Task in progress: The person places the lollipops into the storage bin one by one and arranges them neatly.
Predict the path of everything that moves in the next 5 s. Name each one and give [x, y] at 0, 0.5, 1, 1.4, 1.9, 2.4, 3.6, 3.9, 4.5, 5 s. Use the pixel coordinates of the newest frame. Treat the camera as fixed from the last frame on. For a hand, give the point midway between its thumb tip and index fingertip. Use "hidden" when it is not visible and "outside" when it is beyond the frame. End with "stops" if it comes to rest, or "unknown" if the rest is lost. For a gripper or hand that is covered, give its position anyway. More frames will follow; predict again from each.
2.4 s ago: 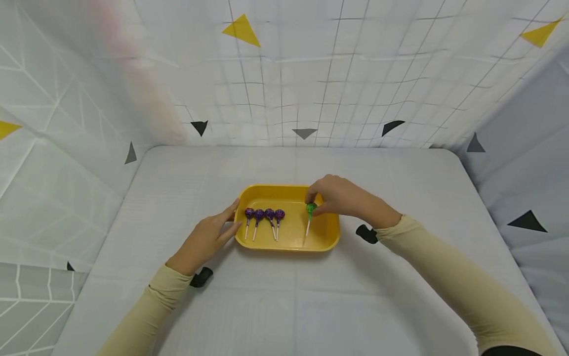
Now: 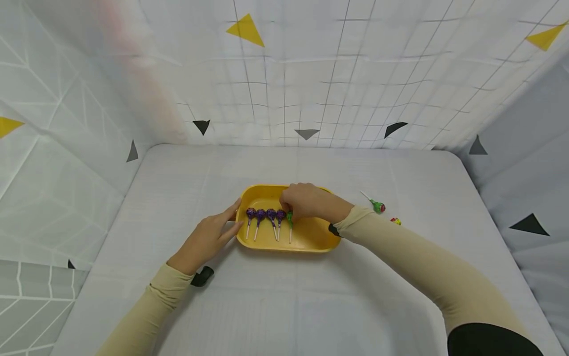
right hand: [297, 218] [297, 219] [297, 218] [297, 215] [305, 211] [318, 207] [369, 204] [379, 205] [387, 211] [384, 210]

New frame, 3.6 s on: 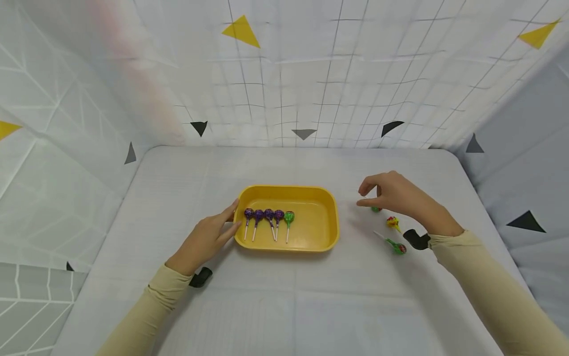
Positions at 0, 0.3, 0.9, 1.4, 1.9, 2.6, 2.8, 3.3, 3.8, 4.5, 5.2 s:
green lollipop with red patch: [375, 208] [375, 208] [374, 204] [373, 203] [374, 209] [372, 208] [371, 207] [367, 200] [353, 196] [335, 197] [321, 204]
right hand: [366, 203] [376, 204] [384, 209] [381, 209] [381, 206] [378, 206] [377, 204] [372, 199] [358, 196] [341, 196] [327, 204]

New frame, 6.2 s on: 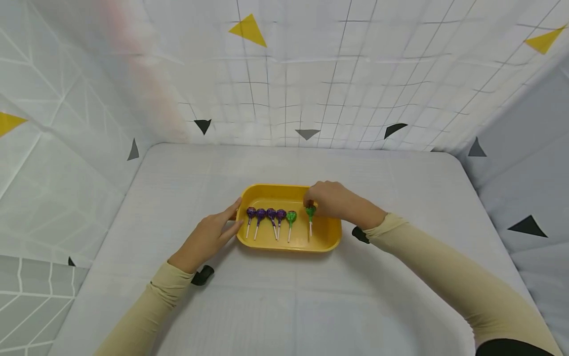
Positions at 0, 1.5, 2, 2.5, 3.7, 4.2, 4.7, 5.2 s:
right hand: [317, 214] [308, 217] [308, 217] [309, 214] [353, 207] [367, 214] [380, 227] [392, 238]

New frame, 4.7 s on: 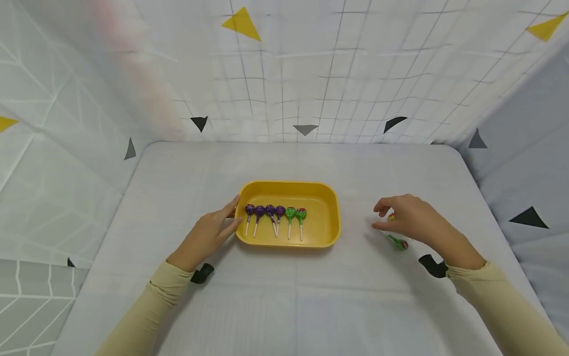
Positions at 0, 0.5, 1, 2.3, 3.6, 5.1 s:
green lollipop with red patch: [397, 243] [397, 243] [396, 241] [388, 241] [355, 210] [317, 213]
right hand: [381, 222] [393, 232] [404, 243] [393, 239] [362, 212] [323, 215]

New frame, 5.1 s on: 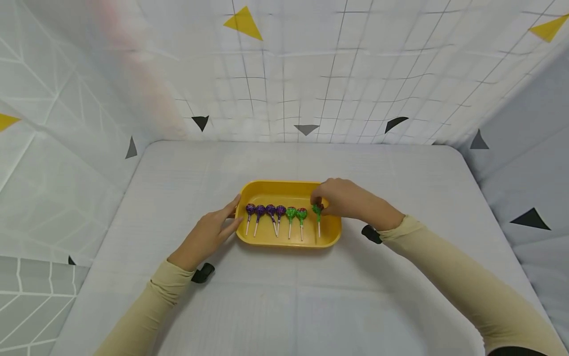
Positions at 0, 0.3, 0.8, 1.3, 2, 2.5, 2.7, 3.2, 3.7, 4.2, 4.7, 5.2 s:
right hand: [324, 215] [323, 215] [322, 212] [320, 212] [321, 212] [321, 212] [322, 212] [325, 208] [337, 204] [358, 202] [380, 209] [393, 213]

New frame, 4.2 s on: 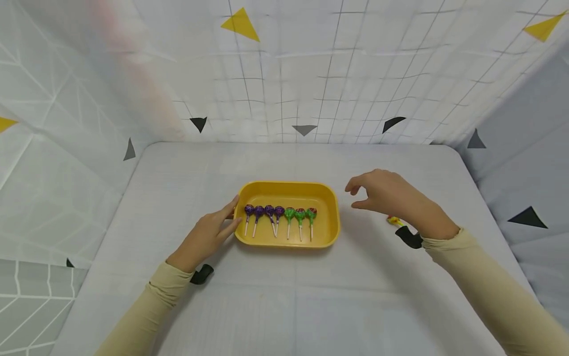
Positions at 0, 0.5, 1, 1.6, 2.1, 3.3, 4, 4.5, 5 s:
yellow and red lollipop: [395, 222] [395, 222] [395, 222] [395, 222] [394, 218] [382, 213] [359, 208] [341, 207] [328, 209]
right hand: [356, 202] [378, 209] [391, 212] [398, 219] [398, 223] [385, 216] [363, 210] [345, 209] [331, 212]

